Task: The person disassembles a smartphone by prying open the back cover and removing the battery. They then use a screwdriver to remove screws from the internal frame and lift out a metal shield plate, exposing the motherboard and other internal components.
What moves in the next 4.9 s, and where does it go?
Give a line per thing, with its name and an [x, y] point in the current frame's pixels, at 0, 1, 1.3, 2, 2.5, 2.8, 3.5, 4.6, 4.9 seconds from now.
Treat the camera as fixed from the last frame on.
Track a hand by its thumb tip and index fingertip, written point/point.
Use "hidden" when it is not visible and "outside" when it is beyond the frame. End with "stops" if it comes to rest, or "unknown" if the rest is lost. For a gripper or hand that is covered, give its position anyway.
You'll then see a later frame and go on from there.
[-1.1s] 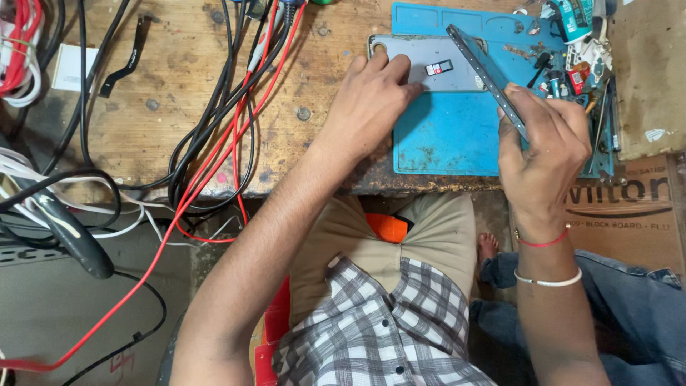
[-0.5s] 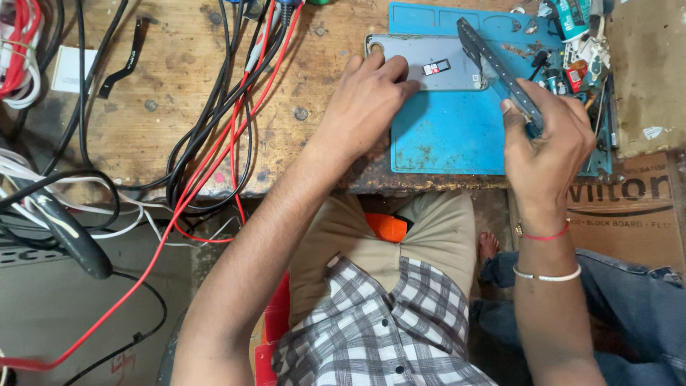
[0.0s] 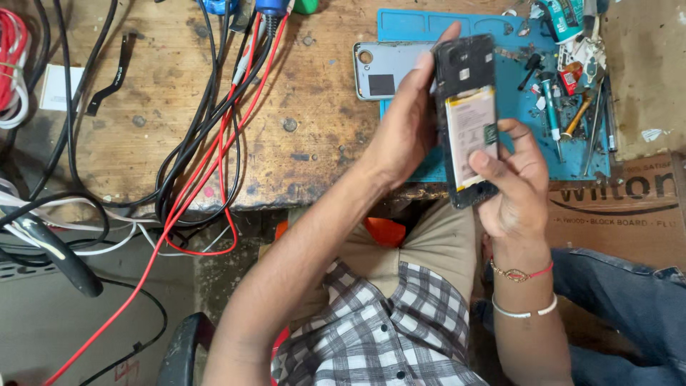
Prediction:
opened smartphone body with battery: [468, 120] [439, 149] [440, 137] [432, 142] [442, 152] [444, 157] [445, 159] [446, 160] [441, 153]
black motherboard shield plate: [465, 64] [443, 97] [436, 84] [511, 20] [539, 77] stops
left hand: [425, 66]/[454, 37] [410, 73]/[452, 60] [394, 65]/[436, 48] [389, 71]/[435, 45] [403, 84]/[455, 63] [414, 90]/[462, 66] [416, 97]/[459, 69] [416, 100]/[456, 77] [402, 100]/[444, 70]
right hand: [477, 154]/[492, 124] [456, 125]/[453, 91] [456, 97]/[440, 68] [524, 34]/[540, 23] [551, 134]/[572, 103] [529, 154]/[559, 122] [511, 157]/[553, 135] [450, 180]/[493, 137] [471, 169]/[503, 136]

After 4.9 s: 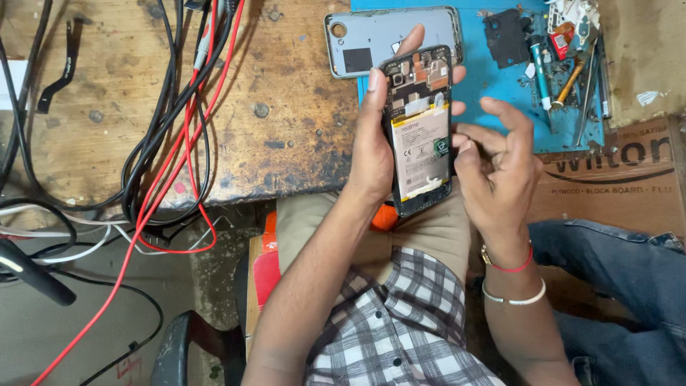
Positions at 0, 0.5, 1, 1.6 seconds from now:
opened smartphone body with battery: [419, 132] [418, 134] [420, 134] [445, 182]
left hand: [370, 79]/[415, 41] [361, 93]/[400, 50] [353, 99]/[392, 55] [343, 175]/[426, 155]
right hand: [455, 146]/[485, 107] [438, 163]/[456, 138] [470, 135]/[483, 137] [508, 162]/[546, 114]

